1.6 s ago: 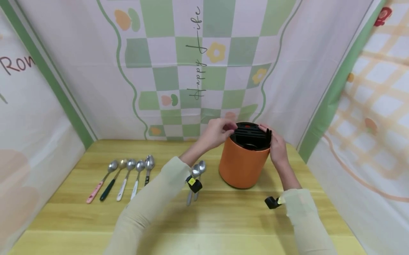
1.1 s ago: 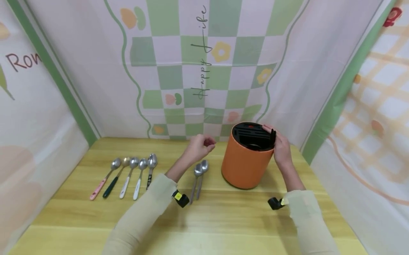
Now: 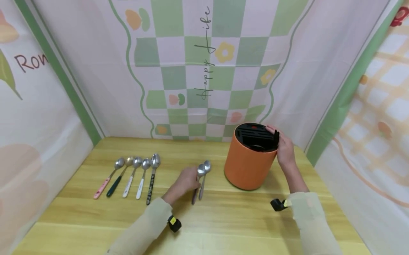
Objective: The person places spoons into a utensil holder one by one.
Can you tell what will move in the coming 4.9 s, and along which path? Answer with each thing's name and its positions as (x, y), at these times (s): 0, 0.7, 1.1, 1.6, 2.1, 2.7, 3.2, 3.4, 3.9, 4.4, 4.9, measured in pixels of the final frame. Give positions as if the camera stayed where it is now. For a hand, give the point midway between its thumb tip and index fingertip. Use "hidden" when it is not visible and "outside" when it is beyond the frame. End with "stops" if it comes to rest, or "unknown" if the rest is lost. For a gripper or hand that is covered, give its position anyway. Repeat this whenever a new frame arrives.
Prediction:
all-steel spoon: (197, 184) (197, 185) (193, 187) (192, 185) (196, 178) (203, 170) (220, 148) (228, 138) (248, 121) (266, 116) (270, 126)
left hand: (206, 184) (207, 185) (204, 187) (204, 182) (206, 173) (214, 163) (227, 147) (234, 139) (253, 124) (271, 119) (276, 131)

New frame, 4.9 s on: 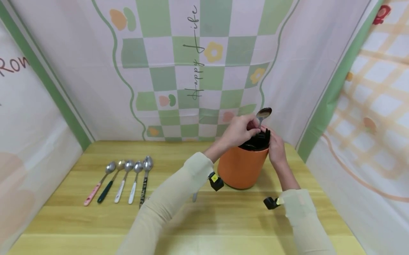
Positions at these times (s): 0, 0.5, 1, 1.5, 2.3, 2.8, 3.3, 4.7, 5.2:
all-steel spoon: (195, 197) (195, 197) (195, 197) (195, 197) (195, 197) (195, 197) (195, 197) (188, 187) (188, 181)
left hand: (267, 130) (264, 135) (258, 134) (240, 134) (219, 153) (212, 168) (206, 179) (204, 183) (205, 174)

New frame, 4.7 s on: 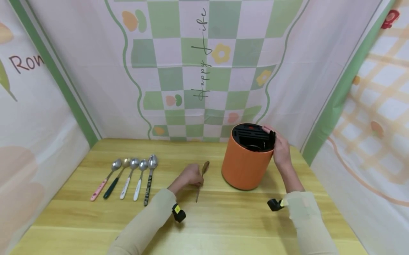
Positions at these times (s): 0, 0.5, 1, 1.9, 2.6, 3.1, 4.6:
all-steel spoon: (201, 181) (201, 174) (205, 167) (224, 145) (249, 127) (262, 119) hidden
left hand: (208, 183) (209, 174) (214, 167) (231, 146) (253, 128) (268, 121) (259, 133)

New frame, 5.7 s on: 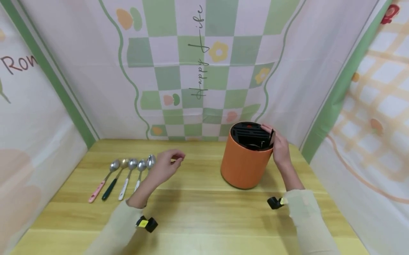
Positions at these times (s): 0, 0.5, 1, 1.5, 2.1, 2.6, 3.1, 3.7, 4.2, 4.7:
spoon with black patterned handle: (151, 162) (151, 162) (151, 162) (152, 177) (150, 179) (151, 175) (156, 174) (161, 172) (165, 169) (170, 164)
left hand: (193, 158) (167, 169) (157, 181) (158, 183) (159, 181) (160, 177) (167, 174) (172, 173) (176, 171) (181, 167)

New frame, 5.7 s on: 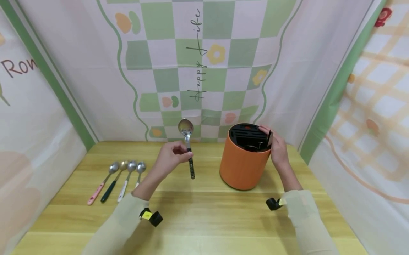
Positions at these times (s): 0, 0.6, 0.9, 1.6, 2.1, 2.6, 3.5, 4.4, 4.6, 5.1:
spoon with black patterned handle: (189, 149) (208, 131) (218, 124) (239, 114) (241, 124) (247, 134) hidden hidden hidden hidden
left hand: (199, 155) (218, 138) (229, 130) (249, 120) (250, 129) (244, 133) (201, 152) (170, 173) (163, 176) (148, 182)

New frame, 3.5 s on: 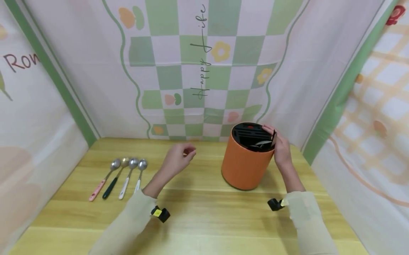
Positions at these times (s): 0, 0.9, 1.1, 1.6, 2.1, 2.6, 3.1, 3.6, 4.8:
spoon with white handle: (139, 179) (139, 179) (139, 179) (139, 179) (135, 180) (138, 180) (140, 182) (142, 180) (159, 177)
left hand: (204, 151) (172, 172) (166, 175) (150, 180) (147, 187) (147, 188) (151, 189) (156, 185) (170, 177)

